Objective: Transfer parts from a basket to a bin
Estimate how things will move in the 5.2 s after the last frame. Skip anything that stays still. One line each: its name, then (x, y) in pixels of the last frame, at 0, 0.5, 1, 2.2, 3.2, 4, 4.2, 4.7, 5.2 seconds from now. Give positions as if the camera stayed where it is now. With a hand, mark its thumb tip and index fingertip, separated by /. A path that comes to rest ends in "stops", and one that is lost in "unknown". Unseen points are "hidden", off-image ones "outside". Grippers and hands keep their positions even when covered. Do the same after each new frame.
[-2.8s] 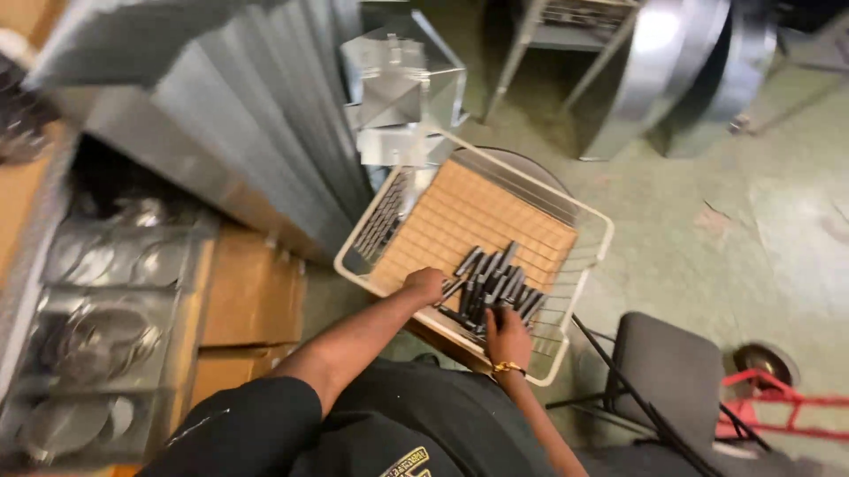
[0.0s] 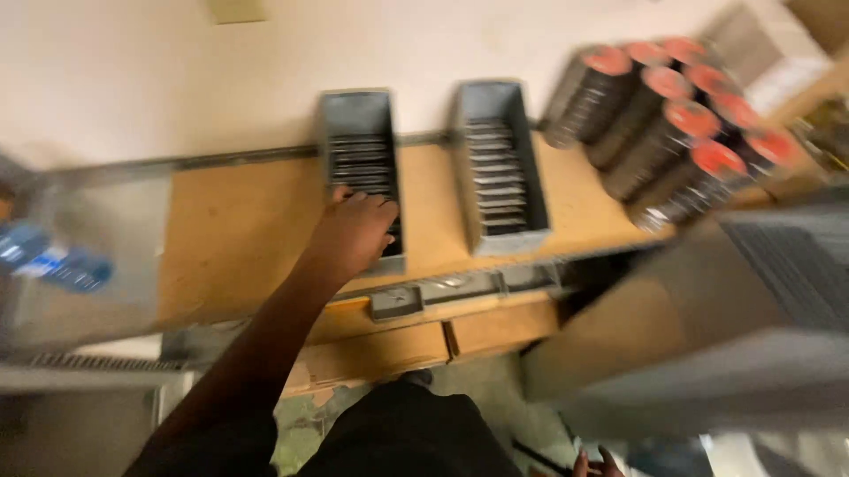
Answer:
short dark steel pipe: hidden hidden outside outside (478, 331) (367, 255) (369, 249) hidden hidden
left hand: (389, 243)/(386, 223) outside outside outside (472, 343)/(479, 325) (347, 260)/(347, 259) (342, 252)/(347, 264) (432, 303)/(435, 290) outside
right hand: (583, 448)/(601, 442) outside outside outside (576, 470)/(591, 464) (534, 393)/(547, 388) (528, 402)/(540, 399) (551, 461)/(569, 458) outside

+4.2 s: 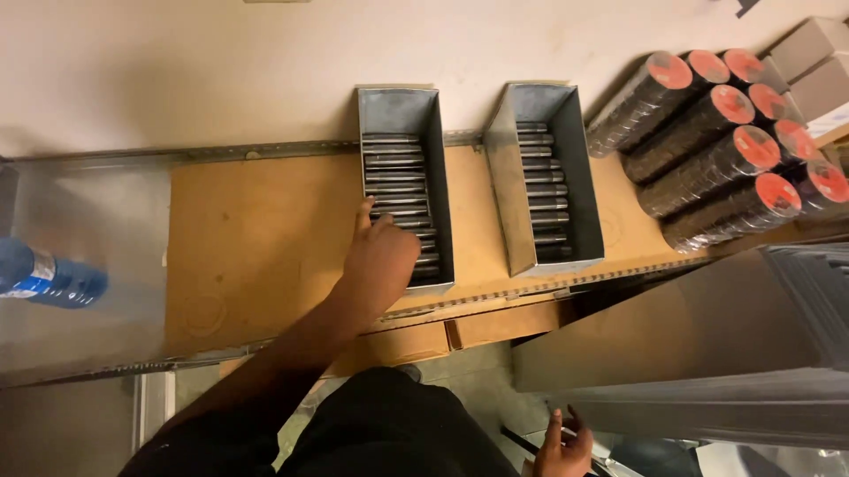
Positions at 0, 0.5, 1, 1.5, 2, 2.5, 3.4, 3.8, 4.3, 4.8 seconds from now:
short dark steel pipe: outside outside outside outside outside outside outside (607, 390) (551, 223) (558, 205)
left hand: (391, 261)/(396, 274) (505, 330)/(514, 320) outside outside outside outside outside (588, 397)/(594, 390) (542, 233)/(541, 229) (537, 211)/(532, 197)
right hand: (560, 411)/(570, 407) (580, 468)/(596, 465) outside outside outside outside outside outside (589, 474)/(611, 474) outside

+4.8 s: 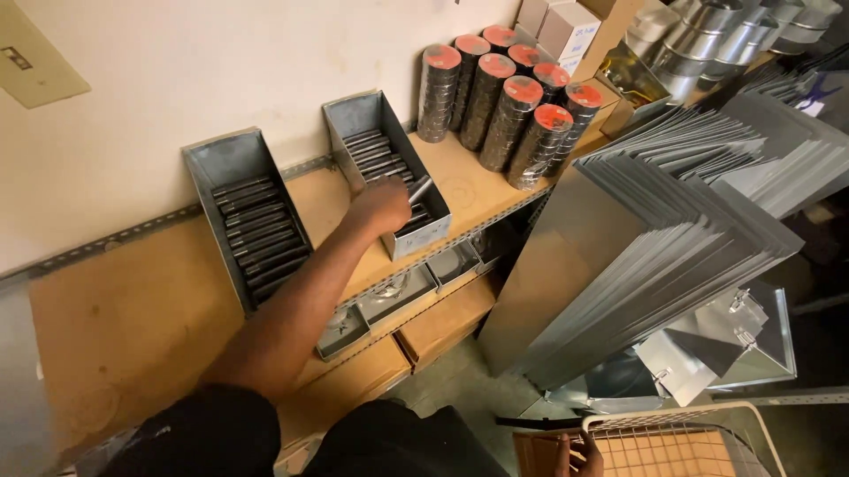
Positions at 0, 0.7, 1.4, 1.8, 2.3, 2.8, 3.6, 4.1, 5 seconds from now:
short dark steel pipe: outside outside outside outside outside outside (624, 460) (506, 356) (300, 289)
left hand: (400, 203)/(395, 194) (394, 206)/(397, 214) outside outside outside outside outside/(637, 469) (497, 370)/(502, 358) (289, 304)/(278, 299)
right hand: (566, 433)/(584, 430) outside/(620, 475) outside outside outside outside outside (535, 407)/(549, 396) (518, 392)/(531, 381)

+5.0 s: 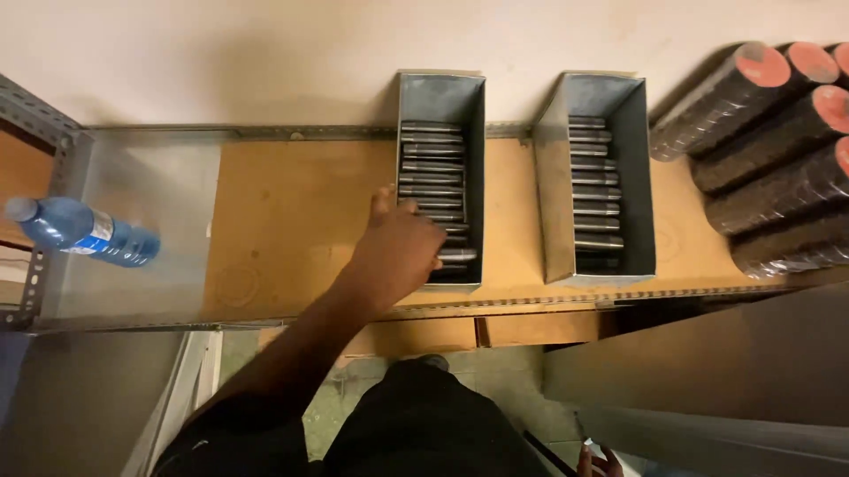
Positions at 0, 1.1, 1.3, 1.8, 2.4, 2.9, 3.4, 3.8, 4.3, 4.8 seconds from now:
short dark steel pipe: hidden hidden outside outside outside (557, 417) (443, 220) (443, 235) hidden hidden
left hand: (433, 266)/(425, 256) (605, 397)/(611, 399) (634, 463)/(639, 463) outside outside (547, 430)/(560, 408) (423, 235)/(410, 230) (427, 243)/(409, 238) (534, 293)/(533, 280) outside
right hand: (587, 444)/(604, 440) outside outside outside outside outside/(617, 445) (596, 445)/(614, 418) (589, 438)/(603, 417) outside outside

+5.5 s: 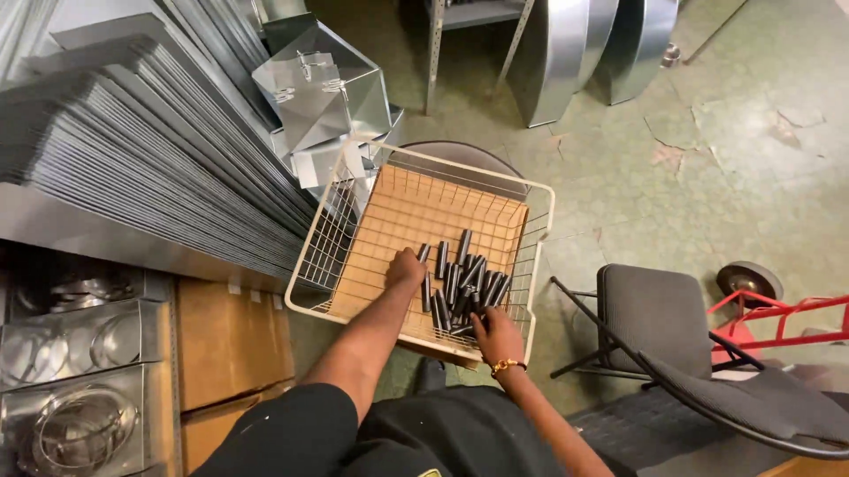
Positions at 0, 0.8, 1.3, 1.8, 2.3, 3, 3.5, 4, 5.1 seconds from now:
short dark steel pipe: (422, 256) (270, 324) outside outside hidden hidden hidden hidden hidden
short dark steel pipe: (426, 293) hidden hidden hidden hidden (381, 303) (396, 288) (374, 290) outside
left hand: (426, 264)/(414, 260) (291, 326)/(271, 311) outside outside outside (386, 324)/(375, 325) (398, 295)/(398, 296) (373, 291)/(375, 296) outside
right hand: (472, 316)/(481, 316) (447, 318)/(459, 302) (321, 323)/(329, 300) unknown

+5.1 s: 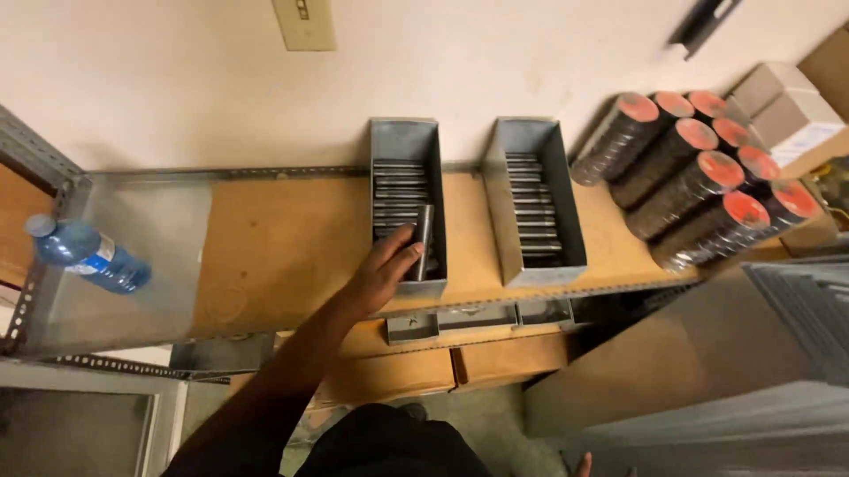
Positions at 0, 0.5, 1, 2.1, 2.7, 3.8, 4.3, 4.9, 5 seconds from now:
short dark steel pipe: outside outside outside outside outside (546, 245) (552, 246) (531, 253) hidden
left hand: (412, 247)/(419, 245) (419, 257)/(410, 247) (407, 251)/(409, 259) outside outside (545, 252)/(538, 242) (555, 256)/(541, 240) (533, 241)/(526, 245) (534, 237)/(525, 241)

